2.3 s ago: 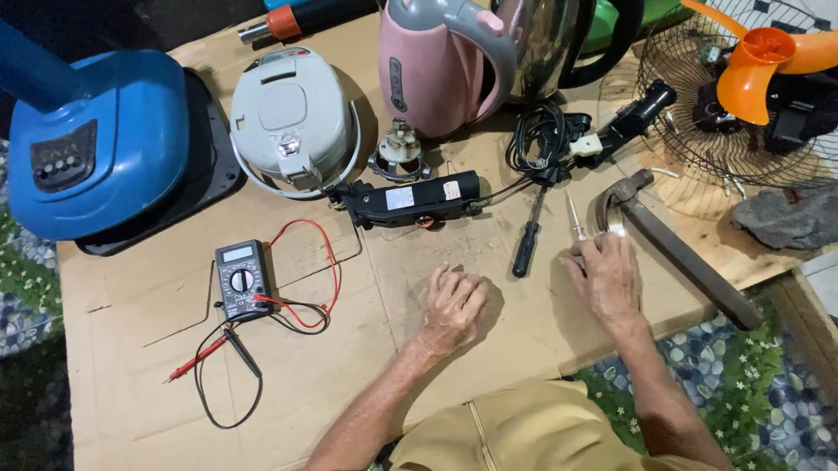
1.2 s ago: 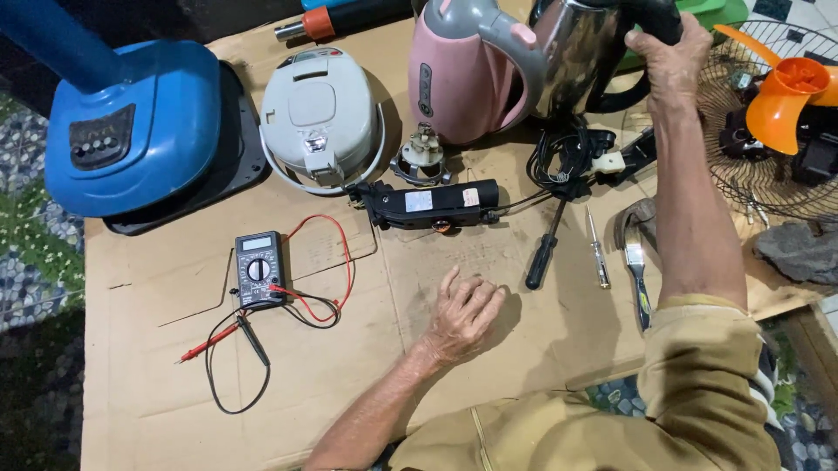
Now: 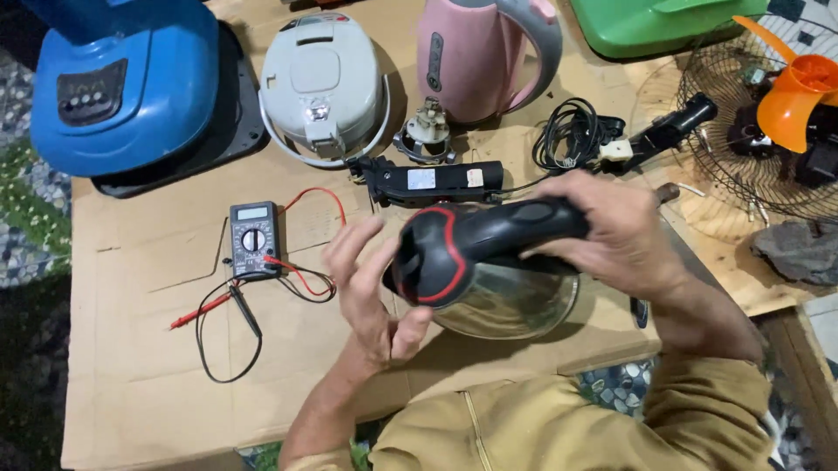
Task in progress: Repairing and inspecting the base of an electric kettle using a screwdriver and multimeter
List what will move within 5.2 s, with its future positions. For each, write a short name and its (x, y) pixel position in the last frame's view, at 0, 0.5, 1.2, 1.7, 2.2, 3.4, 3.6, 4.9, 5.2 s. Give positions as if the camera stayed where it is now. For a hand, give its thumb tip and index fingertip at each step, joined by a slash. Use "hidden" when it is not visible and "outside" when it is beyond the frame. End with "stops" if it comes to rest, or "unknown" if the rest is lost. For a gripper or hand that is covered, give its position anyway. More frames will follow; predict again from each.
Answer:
steel electric kettle with black handle: (491, 272) (477, 270) (479, 270) (473, 272) (440, 272) (423, 254) (426, 261) (425, 263) (425, 256)
clear-handled tester screwdriver: (595, 236) (595, 236) (595, 236) (595, 236) (595, 236) (595, 236) (595, 236) (617, 191) (564, 204)
left hand: (422, 312)/(394, 245) (458, 281)/(433, 216) (432, 253)/(441, 203) (416, 251)/(426, 208) (396, 251)/(374, 211) (350, 245)/(348, 224) (350, 255)/(346, 232) stops
right hand: (521, 254)/(532, 197) (483, 256)/(480, 211) (508, 243)/(525, 196) (506, 245)/(521, 197) (541, 217)/(497, 201) (616, 199)/(611, 191) (645, 204)/(647, 194) (613, 232)/(624, 193) (560, 203)/(567, 189)

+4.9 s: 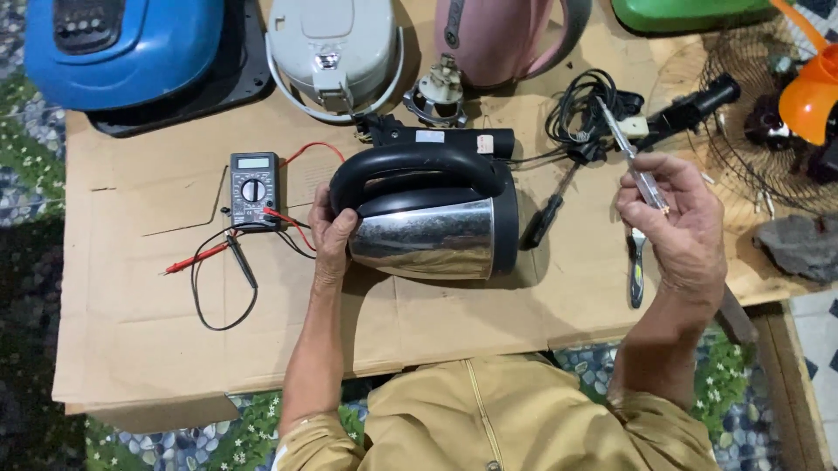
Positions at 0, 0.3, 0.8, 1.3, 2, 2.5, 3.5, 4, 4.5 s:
steel electric kettle with black handle: (427, 222) (427, 215) (399, 202) (403, 192) (433, 208) (395, 197) (373, 181) (383, 184) (386, 185)
clear-handled tester screwdriver: (634, 160) (579, 165) (555, 152) (528, 152) (542, 169) (577, 149) (723, 111) (612, 138) (509, 169)
left hand: (351, 212)/(350, 183) (350, 206)/(350, 177) (311, 191)/(321, 171) (318, 184)/(335, 165) (400, 153)/(379, 111) (341, 126)/(321, 122) (296, 132)/(276, 146) (306, 130)/(285, 146) (310, 124)/(285, 136)
right hand: (623, 202)/(639, 163) (575, 164)/(585, 150) (555, 148)/(564, 132) (547, 146)/(544, 139) (538, 148)/(534, 151) (606, 132)/(598, 131) (810, 133)/(794, 121) (659, 128)/(659, 128) (534, 170)/(535, 150)

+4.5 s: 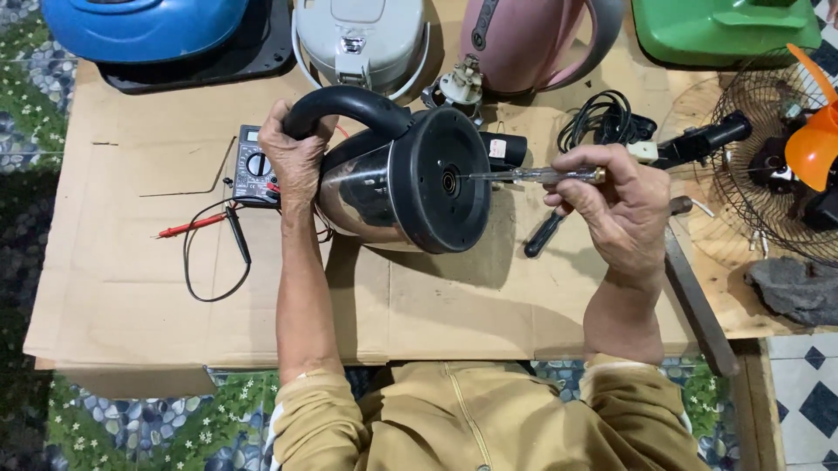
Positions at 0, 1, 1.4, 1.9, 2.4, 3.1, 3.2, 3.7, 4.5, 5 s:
steel electric kettle with black handle: (399, 179) (404, 180) (409, 183) (422, 191) (434, 202) (431, 190) stops
clear-handled tester screwdriver: (534, 175) (523, 170) (534, 170) (550, 195) (565, 226) (561, 207) (560, 203) stops
left hand: (333, 107)/(306, 116) (340, 108)/(314, 114) (345, 113)/(321, 117) (367, 127)/(340, 124) (397, 131)/(374, 116) (388, 122)/(369, 110) (387, 120)/(366, 110) (377, 119)/(357, 114) (381, 121)/(363, 110) (386, 119)/(368, 111)
right hand: (559, 179)/(562, 160) (551, 180)/(549, 162) (568, 176)/(563, 157) (566, 193)/(570, 191) (576, 230)/(579, 229) (572, 215)/(577, 202) (574, 212)/(577, 200) (561, 201)/(563, 200) (557, 197)/(551, 227) (561, 194)/(559, 218)

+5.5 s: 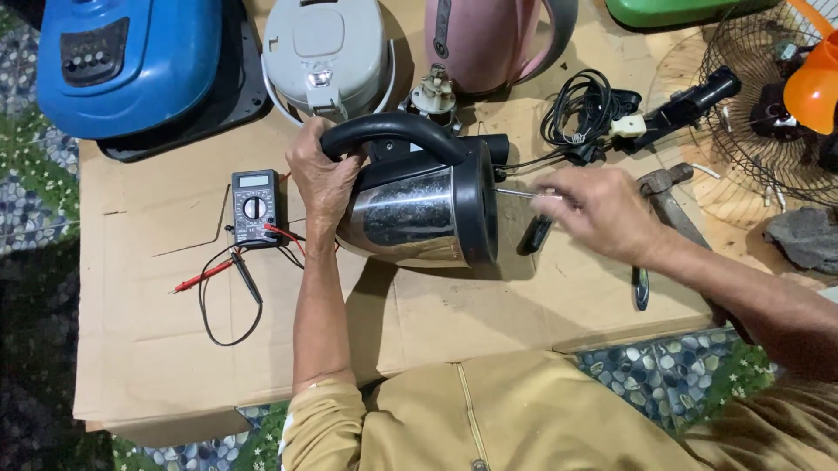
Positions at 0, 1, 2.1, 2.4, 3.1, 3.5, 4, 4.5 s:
clear-handled tester screwdriver: (541, 195) (529, 194) (528, 193) (524, 199) (524, 202) (528, 200) (519, 181) (494, 174)
right hand: (539, 195)/(542, 195) (535, 199)/(534, 186) (526, 199)/(527, 186) (527, 202)/(525, 209) (525, 201)/(530, 214) (531, 218)/(536, 197) (523, 196)/(520, 199) (480, 191)/(484, 188)

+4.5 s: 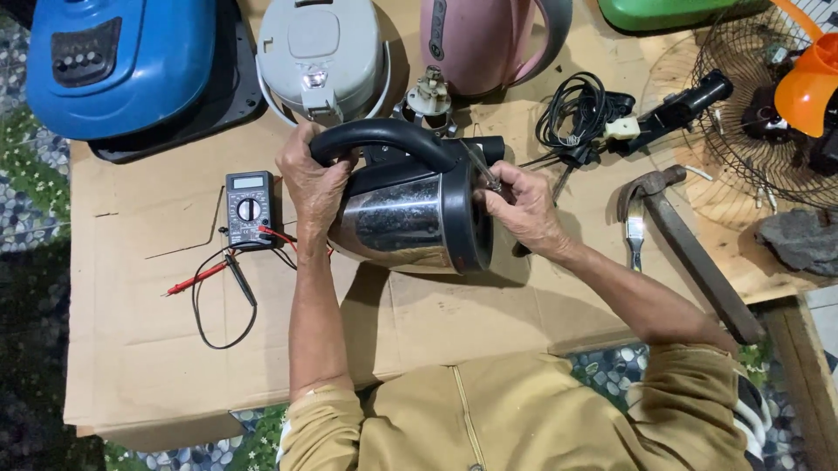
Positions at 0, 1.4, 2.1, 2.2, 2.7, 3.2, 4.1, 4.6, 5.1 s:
clear-handled tester screwdriver: (488, 175) (495, 185) (520, 204) (520, 205) (519, 201) (527, 199) (528, 191) stops
right hand: (475, 192)/(479, 190) (481, 200)/(483, 202) (519, 211)/(516, 198) (519, 211)/(516, 199) (520, 206)/(517, 195) (533, 201)/(526, 189) (527, 197)/(527, 186) (528, 198)/(523, 192) (527, 194)/(529, 188)

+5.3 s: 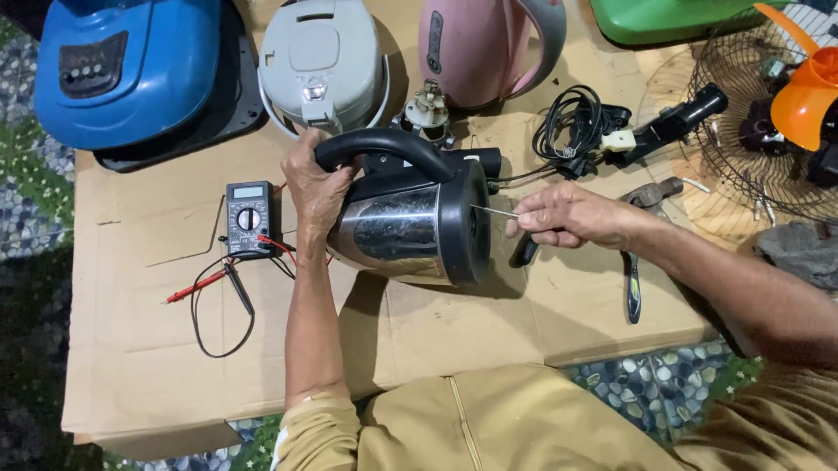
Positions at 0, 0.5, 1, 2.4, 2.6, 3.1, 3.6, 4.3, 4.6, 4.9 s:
steel electric kettle with black handle: (409, 216) (411, 217) (412, 221) (392, 221) (390, 226) (395, 225) (396, 218) stops
clear-handled tester screwdriver: (519, 216) (530, 205) (531, 216) (503, 213) (496, 218) (492, 241) (489, 204) (505, 201) (497, 204) (493, 208)
left hand: (363, 148)/(335, 151) (363, 157)/(340, 153) (368, 159)/(347, 150) (330, 158)/(308, 153) (310, 163)/(289, 160) (314, 160)/(294, 160) (314, 162)/(296, 165) (320, 162)/(303, 163) (324, 162)/(305, 164) (326, 159)/(307, 166)
right hand: (521, 216)/(513, 228) (529, 212)/(535, 205) (532, 222)/(538, 215) (503, 222)/(499, 211) (498, 227)/(493, 213) (498, 242)/(483, 231) (478, 209)/(480, 192) (502, 198)/(517, 176) (501, 203)/(516, 184) (489, 205)/(485, 190)

